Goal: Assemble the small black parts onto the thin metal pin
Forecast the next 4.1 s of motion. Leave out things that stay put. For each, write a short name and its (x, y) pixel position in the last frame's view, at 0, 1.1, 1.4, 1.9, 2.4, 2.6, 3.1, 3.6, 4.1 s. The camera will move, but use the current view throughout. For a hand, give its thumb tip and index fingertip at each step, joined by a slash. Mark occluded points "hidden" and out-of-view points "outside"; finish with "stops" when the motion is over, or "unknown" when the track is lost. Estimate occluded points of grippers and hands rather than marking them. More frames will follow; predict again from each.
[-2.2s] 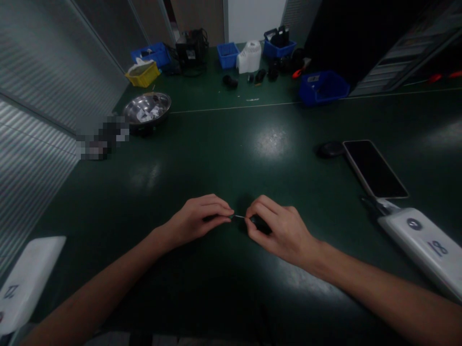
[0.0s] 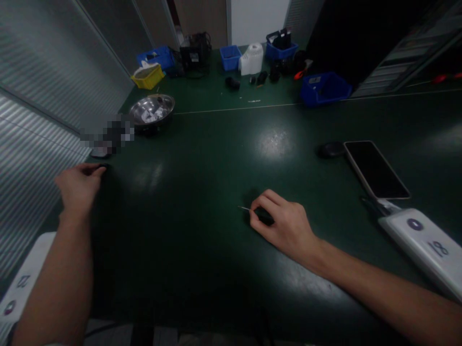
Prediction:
slim black plastic piece: (96, 169) (92, 169) (93, 170) (95, 169) (94, 170) (118, 159) (222, 214) stops
left hand: (107, 170)/(101, 166) (106, 166)/(101, 165) (104, 167)/(102, 166) (105, 169)/(102, 165) (109, 165)/(100, 168) (131, 158)/(121, 155) (230, 219)/(232, 218) (229, 217)/(236, 209) (229, 218)/(237, 211)

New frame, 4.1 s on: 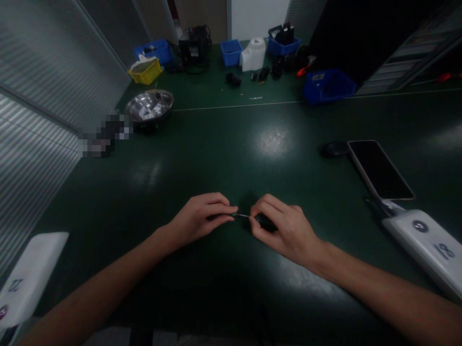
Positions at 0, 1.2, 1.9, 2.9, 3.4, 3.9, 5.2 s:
slim black plastic piece: (222, 215) (223, 219) (219, 212) (84, 165) (81, 169) (82, 170) (220, 212)
left hand: (231, 220)/(240, 212) (229, 221)/(243, 211) (221, 217)/(236, 204) (99, 163)/(93, 157) (93, 165)/(105, 165) (95, 166)/(98, 171) (228, 219)/(234, 214)

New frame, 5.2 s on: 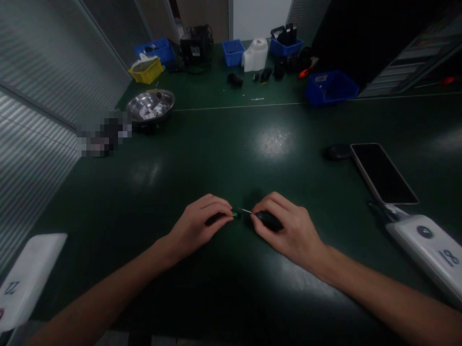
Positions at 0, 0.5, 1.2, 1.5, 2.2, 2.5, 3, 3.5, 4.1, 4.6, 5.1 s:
slim black plastic piece: (221, 215) (220, 216) (219, 218) (222, 222) (226, 223) (225, 212) (229, 215) (162, 169) (71, 177) stops
left hand: (229, 222)/(235, 217) (229, 220)/(238, 212) (229, 221)/(238, 212) (233, 225)/(242, 217) (232, 225)/(245, 216) (223, 218)/(245, 206) (231, 228)/(245, 221) (169, 174)/(172, 162) (84, 175)/(84, 176) (85, 176)/(83, 173) (82, 178)/(81, 179)
right hand: (256, 216)/(253, 215) (255, 222)/(252, 222) (253, 223)/(251, 222) (251, 226)/(249, 224) (254, 226)/(250, 224) (256, 217)/(254, 215) (258, 211)/(258, 211) stops

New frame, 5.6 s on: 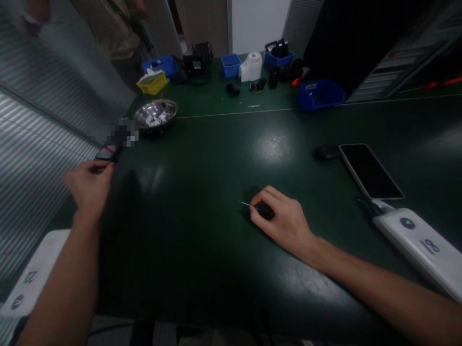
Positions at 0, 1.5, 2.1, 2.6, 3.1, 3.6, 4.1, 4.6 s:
black-handled tool with thin metal pin: (263, 210) (255, 219) (261, 211) (265, 206) stops
slim black plastic piece: hidden (223, 216) (223, 214) (225, 207) (111, 168) (102, 171) stops
right hand: (254, 208)/(254, 208) (248, 218)/(246, 217) (253, 208)/(252, 208) (255, 203)/(254, 205) stops

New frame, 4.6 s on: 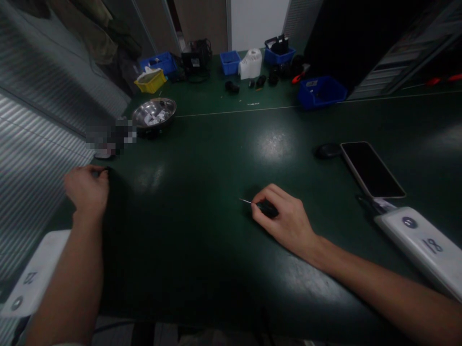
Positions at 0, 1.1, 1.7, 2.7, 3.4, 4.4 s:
black-handled tool with thin metal pin: (266, 208) (260, 213) (257, 216) (260, 213) stops
slim black plastic piece: (99, 173) (221, 208) (220, 212) (226, 213) (225, 209) (91, 172)
left hand: (109, 170)/(104, 170) (229, 213)/(237, 205) (229, 215)/(238, 208) (228, 215)/(244, 203) (226, 215)/(239, 208) (104, 171)/(98, 168)
right hand: (256, 205)/(255, 206) (251, 211)/(250, 211) (249, 215)/(247, 214) (250, 210)/(249, 209) (253, 209)/(253, 209) (254, 211)/(254, 211)

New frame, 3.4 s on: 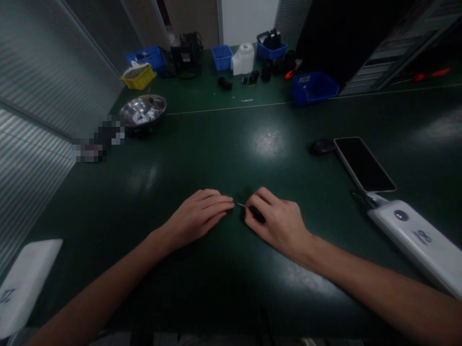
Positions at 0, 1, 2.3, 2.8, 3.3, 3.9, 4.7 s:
slim black plastic piece: (220, 210) (74, 176) (68, 179) (67, 180) (122, 190) (214, 207) (215, 210)
left hand: (222, 216)/(234, 208) (89, 175)/(82, 172) (81, 174)/(75, 176) (80, 178)/(77, 182) unknown

